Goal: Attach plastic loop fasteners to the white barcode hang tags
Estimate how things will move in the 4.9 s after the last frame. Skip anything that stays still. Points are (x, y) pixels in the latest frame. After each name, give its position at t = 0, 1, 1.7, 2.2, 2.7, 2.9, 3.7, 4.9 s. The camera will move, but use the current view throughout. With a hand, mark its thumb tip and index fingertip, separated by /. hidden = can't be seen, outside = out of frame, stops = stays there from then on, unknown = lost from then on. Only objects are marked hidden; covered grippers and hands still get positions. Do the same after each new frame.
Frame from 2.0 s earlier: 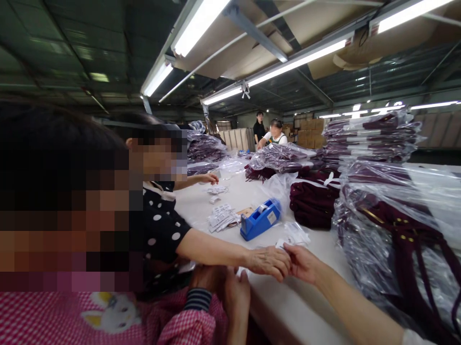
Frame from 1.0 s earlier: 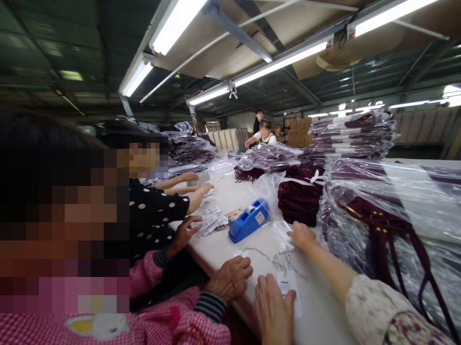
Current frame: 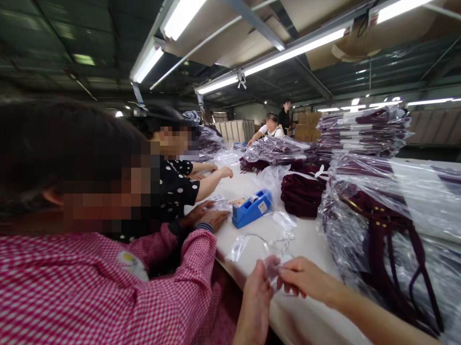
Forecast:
white barcode hang tag: (285, 274) (285, 274) (285, 274) (285, 274) (285, 274) (285, 274) (285, 274) (288, 262)
small clear plastic sleeve: (273, 271) (272, 292) (275, 306) hidden hidden hidden hidden hidden
left hand: (263, 263)/(277, 262) (267, 289)/(270, 291) (268, 290)/(272, 288) (280, 297)/(289, 298) (282, 286)/(290, 289) (282, 284)/(290, 289) (283, 284)/(292, 280) (290, 269)/(297, 267)
right hand: (280, 272)/(281, 291) (282, 252)/(285, 256) (286, 247)/(289, 252) (285, 240)/(285, 246) (286, 239)/(287, 245) (286, 235)/(288, 241) (284, 240)/(288, 248) (289, 233)/(281, 237)

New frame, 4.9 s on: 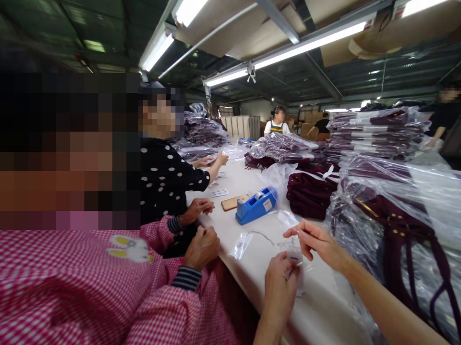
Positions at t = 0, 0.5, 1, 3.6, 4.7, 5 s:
white barcode hang tag: (295, 263) (296, 261) (302, 273) (340, 265) (334, 259) (337, 264)
small clear plastic sleeve: hidden hidden (298, 288) hidden (342, 344) outside
left hand: (295, 270)/(303, 268) (292, 271)/(301, 274) (304, 278)/(307, 293) unknown
right hand: (299, 232)/(288, 236) (310, 226)/(308, 233) (320, 230)/(321, 246) (351, 250)/(345, 249) (352, 249)/(351, 253) (354, 255)/(353, 257)

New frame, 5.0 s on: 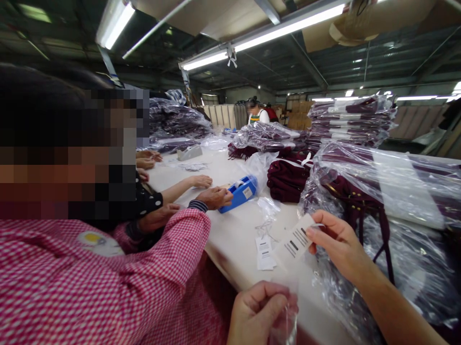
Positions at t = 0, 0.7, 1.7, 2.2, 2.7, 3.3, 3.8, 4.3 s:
white barcode hang tag: (296, 241) (296, 249) (295, 258) (294, 258) (295, 258) (291, 266) (298, 268) (297, 266)
small clear plastic sleeve: (287, 314) (285, 316) (285, 324) (285, 306) (282, 310) (277, 302) hidden hidden
left hand: (289, 296)/(288, 298) (287, 294)/(286, 299) (285, 289)/(287, 295) (278, 281)/(283, 293) (278, 282)/(278, 291) (282, 287)/(283, 287) unknown
right hand: (307, 232)/(307, 234) (306, 238)/(307, 239) (302, 244)/(301, 244) (302, 243)/(301, 243) (301, 245)/(301, 241) (300, 254)/(299, 252) (298, 275)/(285, 240) (306, 274)/(297, 260)

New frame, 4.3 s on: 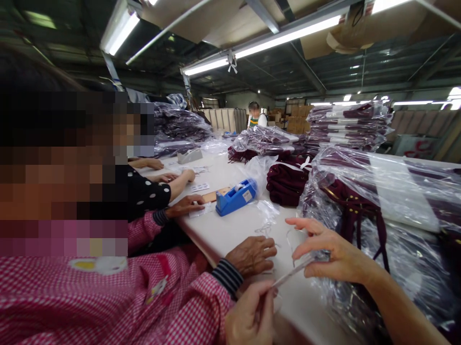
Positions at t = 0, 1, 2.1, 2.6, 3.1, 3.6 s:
white barcode hang tag: (297, 269) (290, 273) (293, 273) (291, 285) (287, 280) (285, 280)
small clear plastic sleeve: hidden (283, 314) (284, 328) (286, 328) (283, 327) (283, 309)
left hand: (274, 294)/(280, 293) (278, 294)/(276, 291) (281, 288)/(277, 286) (283, 288)/(276, 283) (285, 290)/(283, 295) (285, 282)/(284, 284)
right hand: (305, 276)/(296, 262) (293, 260)/(296, 261) (295, 264)/(298, 266) (291, 274)/(294, 276) (290, 270)/(292, 276) (287, 291)/(289, 282)

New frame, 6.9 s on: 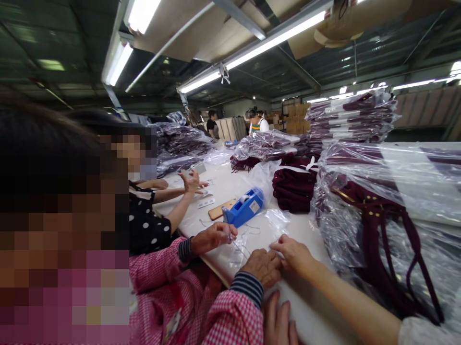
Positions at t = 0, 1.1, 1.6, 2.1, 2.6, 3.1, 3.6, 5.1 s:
small clear plastic sleeve: hidden hidden (278, 221) (280, 224) (269, 258) (265, 286) hidden (276, 245)
left hand: (283, 272)/(282, 275) (270, 272)/(270, 283) (204, 273)/(228, 263) unknown

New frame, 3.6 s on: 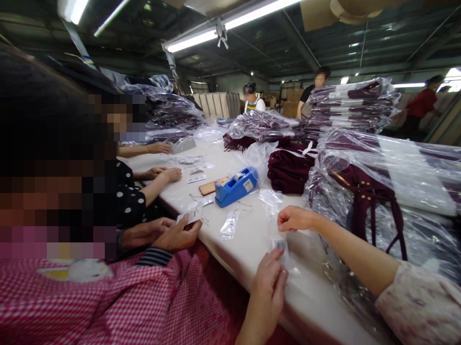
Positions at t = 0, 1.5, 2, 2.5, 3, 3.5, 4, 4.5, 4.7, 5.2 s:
white barcode hang tag: (280, 251) (279, 244) (286, 234) (293, 234) (299, 232) (293, 235) hidden hidden hidden (272, 232)
small clear plastic sleeve: hidden (268, 220) (249, 242) (275, 237) (262, 234) (253, 206) (239, 225) (230, 235) (227, 235) (258, 241)
left hand: (285, 271)/(292, 277) (266, 216)/(273, 214) (247, 229)/(252, 236) (274, 229)/(279, 233) (264, 220)/(265, 224) (252, 200)/(258, 199) (237, 216)/(237, 216) (229, 228)/(228, 228) (227, 228)/(227, 228) (256, 247)/(264, 252)
right hand: (278, 229)/(280, 230) (287, 234)/(288, 236) (291, 228)/(287, 216) (296, 225)/(290, 220) (298, 224)/(289, 217) (295, 230)/(283, 220) (293, 240)/(272, 218) (282, 239)/(279, 241) (282, 241)/(279, 246) (274, 236)/(269, 239)

